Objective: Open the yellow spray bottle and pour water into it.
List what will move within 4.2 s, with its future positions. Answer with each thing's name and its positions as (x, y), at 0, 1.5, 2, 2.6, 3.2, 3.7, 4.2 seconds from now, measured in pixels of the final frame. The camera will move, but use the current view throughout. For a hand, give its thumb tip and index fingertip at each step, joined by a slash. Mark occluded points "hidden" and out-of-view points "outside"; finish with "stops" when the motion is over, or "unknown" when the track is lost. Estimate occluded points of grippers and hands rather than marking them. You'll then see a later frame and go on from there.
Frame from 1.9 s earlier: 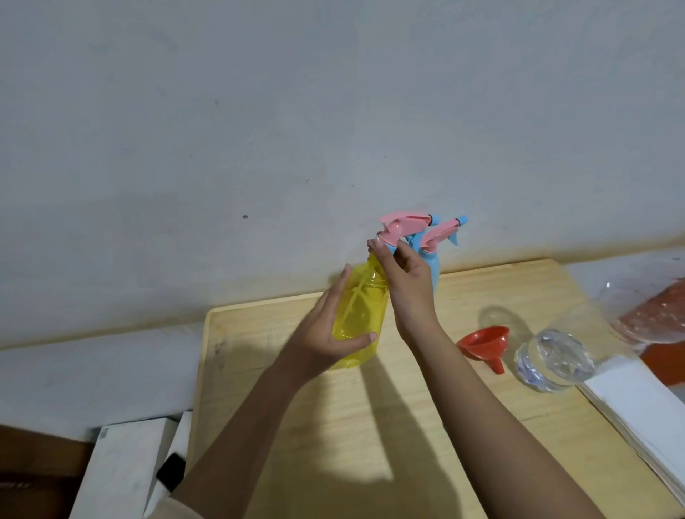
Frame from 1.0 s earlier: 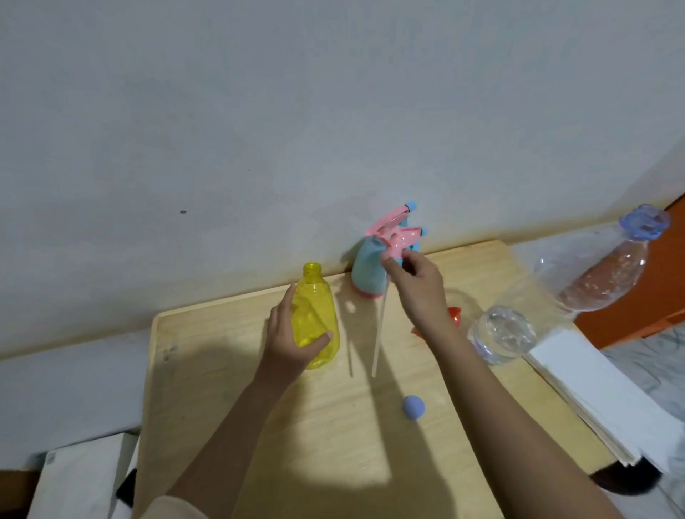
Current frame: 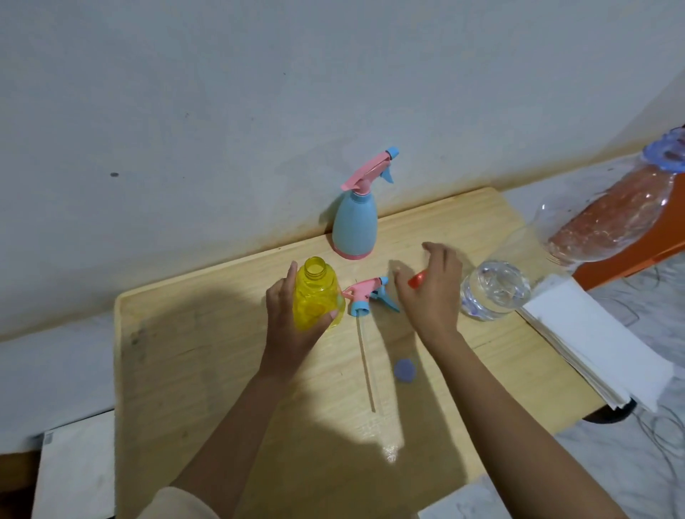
red plastic funnel: (418, 279) (314, 248) stops
large clear plastic water bottle: (573, 233) (573, 233) (573, 233) (573, 233) (505, 272) (496, 284) (503, 262)
left hand: (336, 312)/(294, 261) (333, 310)/(297, 268) (357, 332)/(314, 313) (652, 235)/(593, 153) (539, 240)/(452, 204) (448, 258)/(377, 250) (428, 251)/(366, 245)
right hand: (399, 269)/(421, 248) (285, 271)/(331, 212) (400, 295)/(404, 254) (531, 288)/(550, 229) (492, 313)/(502, 217) (497, 322)/(477, 231) (498, 301)/(470, 217)

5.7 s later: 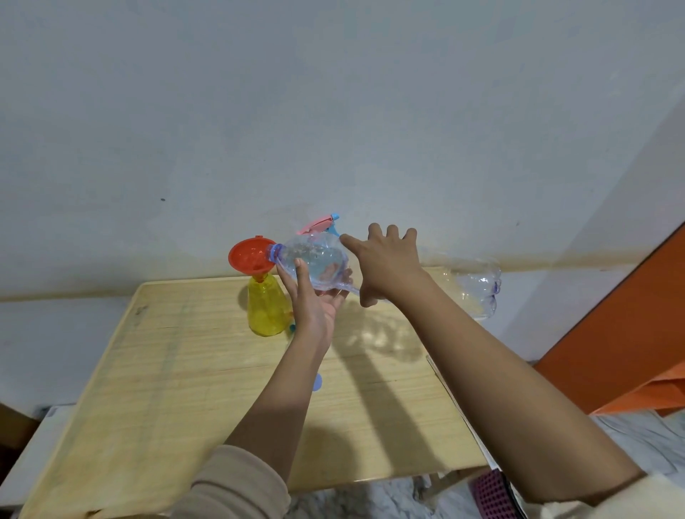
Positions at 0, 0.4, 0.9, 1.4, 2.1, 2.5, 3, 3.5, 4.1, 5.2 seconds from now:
large clear plastic water bottle: (380, 274) (380, 275) (367, 297) (410, 278) (425, 275) stops
left hand: (303, 258)/(284, 259) (303, 258)/(283, 258) (330, 258)/(292, 245) (424, 256)/(389, 209) (445, 259)/(428, 218) (441, 261)/(421, 222) (422, 264)/(406, 241) (271, 304)/(253, 292) (266, 292)/(256, 274) (273, 297)/(259, 275)
right hand: (369, 295)/(348, 241) (368, 295)/(348, 242) (361, 328)/(365, 257) (378, 310)/(424, 259) (392, 302)/(434, 267) (398, 307)/(430, 265) (425, 309)/(441, 291) (273, 284)/(297, 254) (233, 265)/(273, 230) (228, 263)/(267, 229)

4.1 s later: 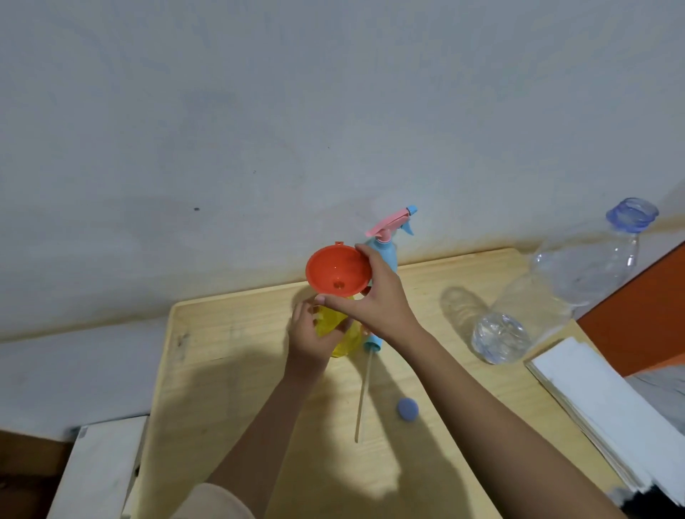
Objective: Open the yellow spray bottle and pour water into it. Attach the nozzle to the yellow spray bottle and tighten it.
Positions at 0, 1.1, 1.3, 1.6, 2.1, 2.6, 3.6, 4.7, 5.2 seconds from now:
yellow spray bottle body: (336, 327) (337, 327) (338, 326) (339, 319) (339, 321) (339, 320) (332, 326) (332, 329) (340, 314)
pink spray nozzle with dip tube: (372, 341) (372, 341) (372, 341) (372, 341) (372, 341) (372, 341) (387, 268) (342, 272) (358, 234)
red plastic funnel: (338, 271) (334, 272) (338, 272) (359, 257) (434, 324) (431, 330) (419, 345) stops
left hand: (352, 318)/(334, 297) (353, 319)/(329, 293) (351, 320)/(330, 291) (350, 320)/(329, 293) (351, 322)/(329, 296) (348, 330)/(328, 295) (338, 334)/(319, 298) (349, 349)/(316, 303) (350, 337)/(326, 274)
right hand: (317, 295)/(353, 241) (313, 295)/(348, 241) (318, 289)/(352, 242) (344, 270)/(374, 235) (414, 336)/(452, 312) (410, 336)/(450, 304) (377, 282)/(378, 286) (329, 302)/(331, 280) (349, 270)/(347, 254)

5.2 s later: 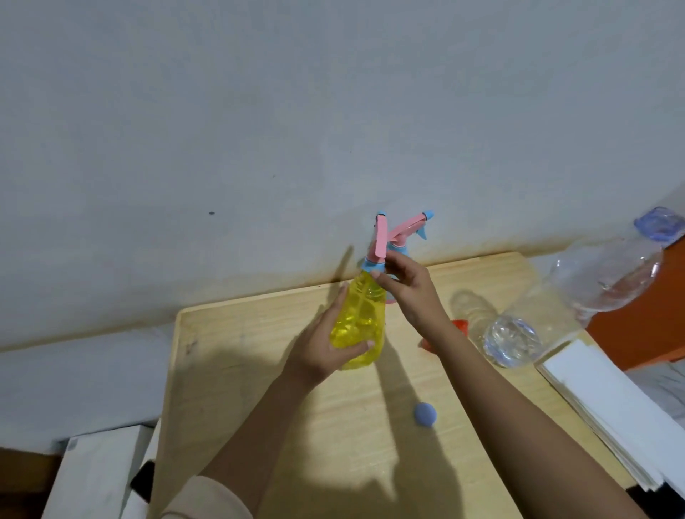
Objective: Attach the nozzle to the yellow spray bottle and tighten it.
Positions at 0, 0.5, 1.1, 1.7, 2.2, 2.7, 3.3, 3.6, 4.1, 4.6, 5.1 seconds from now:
yellow spray bottle body: (360, 320) (374, 276) (379, 275) (390, 277) (395, 281) (395, 271) (398, 261) (400, 266) (413, 287) (408, 288) (419, 311)
pink spray nozzle with dip tube: (379, 240) (410, 176) (428, 165) (435, 170) (433, 172) (436, 157) (461, 150) (464, 153) (481, 171) (451, 191) (448, 210)
left hand: (373, 344)/(346, 280) (396, 302)/(355, 229) (398, 303)/(365, 220) (414, 305)/(381, 219) (420, 306)/(386, 220) (420, 298)/(385, 212) (428, 287)/(381, 198) (425, 293)/(384, 204) (422, 312)/(402, 227) (428, 303)/(399, 235) (454, 334)/(400, 255)
right hand: (371, 276)/(369, 260) (394, 204)/(380, 193) (389, 201)/(395, 185) (392, 198)/(419, 192) (398, 198)/(417, 194) (410, 201)/(425, 186) (427, 199)/(440, 181) (423, 191)/(437, 172) (440, 197)/(421, 175) (417, 213)/(417, 193) (418, 227)/(421, 225)

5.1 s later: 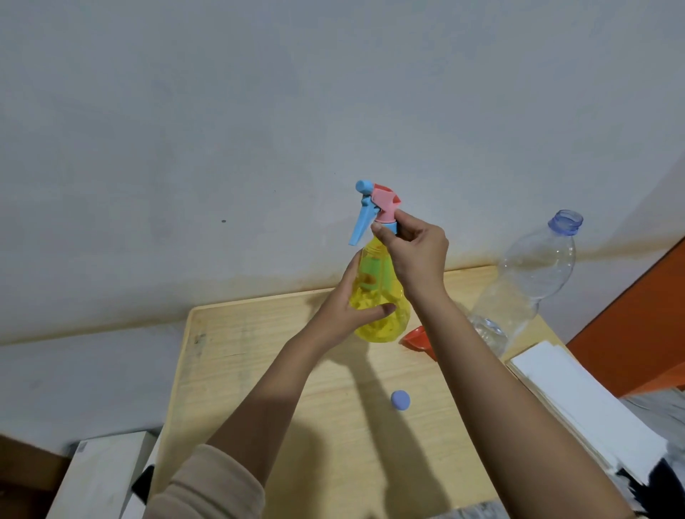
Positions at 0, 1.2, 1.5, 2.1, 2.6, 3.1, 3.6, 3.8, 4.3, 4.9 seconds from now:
yellow spray bottle body: (380, 291) (423, 508) outside outside outside outside (338, 427) (328, 358) (319, 300) (306, 288)
pink spray nozzle with dip tube: (380, 201) (400, 426) (368, 492) (332, 509) (314, 505) (309, 499) (332, 339) (337, 291) (322, 246) (311, 241)
left hand: (403, 305)/(368, 250) outside/(336, 485) outside outside outside outside (363, 449)/(322, 405) (345, 377)/(318, 344) (339, 293)/(321, 282) (315, 292)/(305, 264)
right hand: (374, 222)/(379, 223) (371, 448)/(375, 440) (360, 518)/(359, 511) (324, 515)/outside (302, 512)/outside (303, 512)/(304, 510) (312, 356)/(328, 335) (309, 317)/(336, 284) (307, 258)/(328, 241) (299, 249)/(326, 234)

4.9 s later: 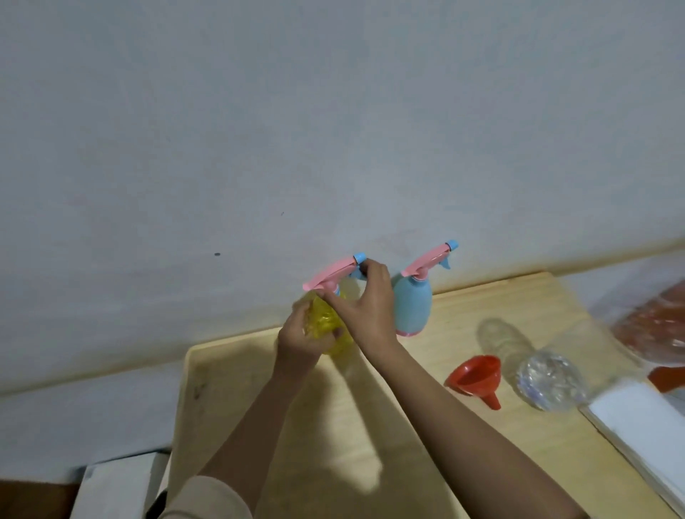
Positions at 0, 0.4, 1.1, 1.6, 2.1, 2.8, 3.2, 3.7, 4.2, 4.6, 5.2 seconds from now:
red plastic funnel: (477, 379) (477, 379) (477, 379) (477, 379) (477, 379) (477, 379) (477, 379) (477, 379) (477, 379) (477, 379) (484, 334)
large clear plastic water bottle: (610, 345) (610, 345) (610, 345) (637, 340) (635, 352) (642, 350) (644, 351) (644, 354) (641, 356) (666, 359) (596, 283)
small blue bottle cap: (457, 468) (457, 468) (586, 447) outside outside outside outside outside outside outside (651, 191)
left hand: (342, 334)/(325, 297) (341, 333)/(327, 320) (647, 369)/(604, 294) (664, 357)/(613, 290) outside/(671, 253) outside/(672, 261) outside/(666, 263) outside/(655, 276) outside/(647, 272) (571, 414)/(552, 331) (499, 345)/(490, 307)
right hand: (320, 286)/(353, 260) (391, 304)/(403, 279) (451, 476)/(445, 463) outside outside outside outside outside outside outside (569, 288)/(614, 262)

